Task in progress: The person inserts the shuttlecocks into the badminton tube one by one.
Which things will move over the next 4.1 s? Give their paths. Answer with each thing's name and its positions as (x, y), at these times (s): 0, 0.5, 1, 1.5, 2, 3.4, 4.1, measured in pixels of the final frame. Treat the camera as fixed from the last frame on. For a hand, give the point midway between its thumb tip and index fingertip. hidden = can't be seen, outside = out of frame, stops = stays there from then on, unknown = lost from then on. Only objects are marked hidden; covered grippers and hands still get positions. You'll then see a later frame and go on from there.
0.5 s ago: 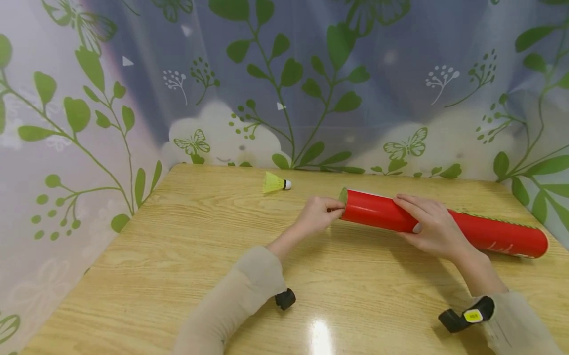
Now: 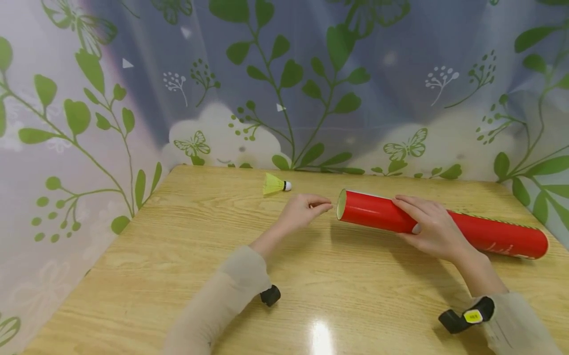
yellow shuttlecock: (276, 184) (278, 184) (277, 185) (278, 187) (283, 188) (333, 205) (335, 209)
left hand: (329, 204) (284, 185) (271, 186) (273, 188) (276, 186) (320, 208) (329, 213)

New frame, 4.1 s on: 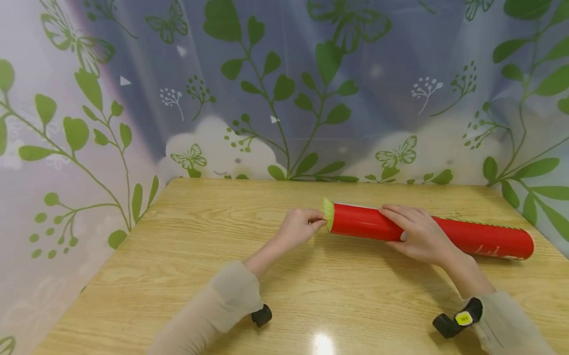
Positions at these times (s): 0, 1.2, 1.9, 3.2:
red badminton tube: (432, 232) (427, 229) (428, 230) (448, 231)
left hand: (324, 220) (329, 220) (331, 222) (309, 212)
right hand: (375, 224) (375, 221) (376, 222) (388, 219)

